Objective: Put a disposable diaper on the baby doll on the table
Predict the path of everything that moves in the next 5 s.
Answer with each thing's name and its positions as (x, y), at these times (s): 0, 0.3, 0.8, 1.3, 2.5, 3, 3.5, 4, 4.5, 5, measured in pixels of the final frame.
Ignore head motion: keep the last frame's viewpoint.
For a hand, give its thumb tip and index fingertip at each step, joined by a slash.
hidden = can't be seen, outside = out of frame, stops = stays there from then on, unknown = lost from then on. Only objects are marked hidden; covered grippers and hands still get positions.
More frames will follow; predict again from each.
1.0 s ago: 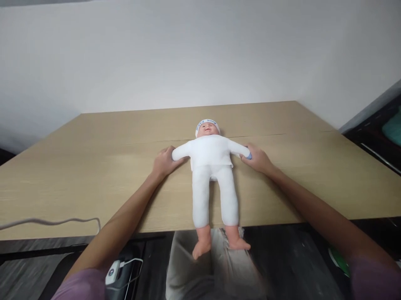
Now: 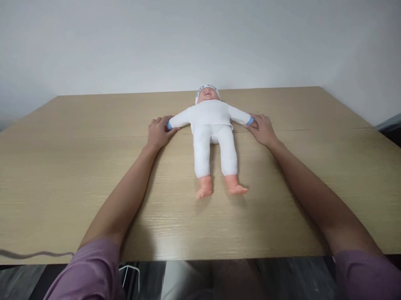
white disposable diaper: (235, 278) (235, 278) (235, 278) (241, 279) outside (228, 264) (226, 241) (228, 217) (213, 158) (215, 161)
left hand: (178, 128)/(172, 119) (168, 134)/(164, 125) outside (260, 297)/(244, 280) outside/(229, 288) (195, 266)/(201, 254) (219, 184)/(239, 183) (240, 157)/(245, 134) (227, 120)/(231, 98) (233, 141)/(231, 114)
right hand: (245, 126)/(247, 116) (252, 132)/(255, 118) (267, 299)/(265, 293) (244, 280)/(251, 274) outside/(267, 272) (209, 246)/(209, 206) (209, 242)/(209, 206) (204, 195)/(204, 168) (197, 141)/(202, 129) (205, 142)/(207, 134)

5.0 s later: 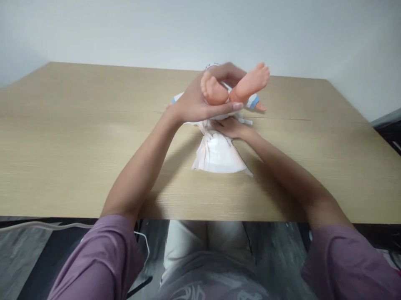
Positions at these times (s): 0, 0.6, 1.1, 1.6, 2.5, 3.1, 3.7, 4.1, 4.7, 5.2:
baby doll in white outfit: (219, 102) (226, 108) (221, 108) (221, 109) stops
white disposable diaper: (218, 143) (219, 147) (219, 147) (219, 147) (218, 109) (216, 121) (216, 126) (217, 127) (216, 126) (215, 124)
left hand: (246, 111)/(245, 88) (221, 156)/(228, 132) (195, 157)/(202, 148) (191, 159)/(206, 151) (205, 90)/(203, 98) (201, 106)/(202, 110) (238, 116)/(234, 108) (238, 126)/(233, 109) (234, 126)/(232, 99) (200, 114)/(197, 103)
right hand: (210, 123)/(212, 117) (234, 146)/(228, 115) (248, 152)/(234, 149) (249, 151)/(236, 154) (229, 94)/(230, 101) (237, 114)/(238, 116) (244, 133)/(254, 136) (253, 114)/(258, 124) (234, 119)/(229, 113) (235, 124)/(226, 110)

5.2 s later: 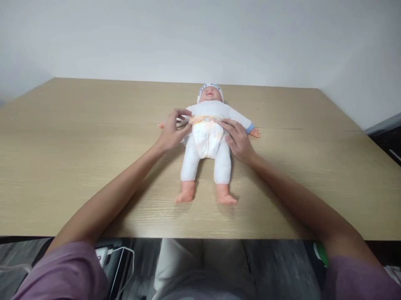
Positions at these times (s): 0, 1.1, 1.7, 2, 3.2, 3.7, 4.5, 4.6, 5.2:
left hand: (192, 126)/(190, 115) (198, 115)/(188, 124) (201, 120)/(195, 120) (198, 133)/(195, 135) (204, 155)/(193, 149) (204, 154)/(195, 147) (204, 153)/(204, 149) (205, 156)/(203, 152) (200, 151)/(200, 149)
right hand: (227, 136)/(218, 122) (198, 126)/(198, 116) (205, 120)/(201, 114) (208, 133)/(205, 132) (213, 156)/(221, 149) (213, 155)/(221, 160) (216, 155)/(224, 159) (215, 156)/(224, 161) (218, 161)/(220, 154)

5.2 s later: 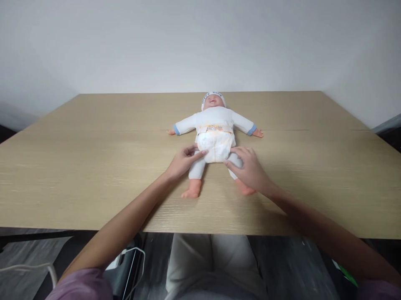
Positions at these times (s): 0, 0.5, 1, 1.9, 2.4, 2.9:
baby doll in white outfit: (216, 131) (216, 133) (229, 158) outside outside outside
white disposable diaper: (216, 143) (216, 143) (234, 169) outside outside outside
left hand: (208, 152)/(208, 150) (194, 133)/(189, 122) (197, 150)/(183, 143) outside outside outside
right hand: (225, 161)/(226, 155) (240, 130)/(246, 117) (249, 134)/(245, 126) outside outside (277, 291)/(278, 292)

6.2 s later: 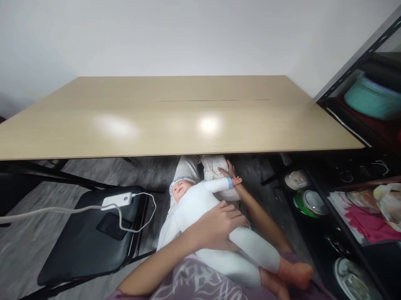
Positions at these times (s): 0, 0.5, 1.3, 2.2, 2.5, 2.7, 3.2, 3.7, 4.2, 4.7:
baby doll in white outfit: (216, 225) (216, 226) (212, 226) (216, 170) (211, 154) (208, 142) (201, 112) (200, 99) stops
left hand: (240, 251)/(245, 231) (240, 248)/(245, 229) (188, 228)/(186, 211) (186, 159)/(186, 145) (183, 143)/(172, 140) (182, 131)/(170, 133) (180, 108)/(171, 104) (179, 97)/(173, 94) (169, 99)/(165, 98) (163, 96)/(163, 101)

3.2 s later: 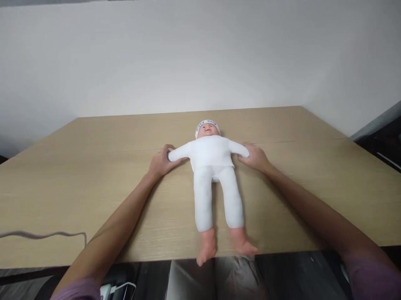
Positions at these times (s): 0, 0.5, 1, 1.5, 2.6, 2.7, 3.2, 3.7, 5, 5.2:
baby doll in white outfit: (212, 163) (209, 143) stops
white disposable diaper: (237, 273) (237, 273) (237, 273) (237, 273) (237, 273) (237, 273) (245, 291) outside (222, 248) (220, 236)
left hand: (186, 160)/(175, 153) (185, 142)/(178, 137) (173, 145)/(169, 143) (166, 142)/(166, 145) unknown
right hand: (239, 157)/(239, 152) (232, 139)/(236, 134) (244, 141)/(248, 136) (250, 139)/(251, 139) outside/(246, 291) (255, 270)/(253, 264) (252, 278)/(255, 275) outside (205, 244)/(205, 207) (205, 243)/(205, 207)

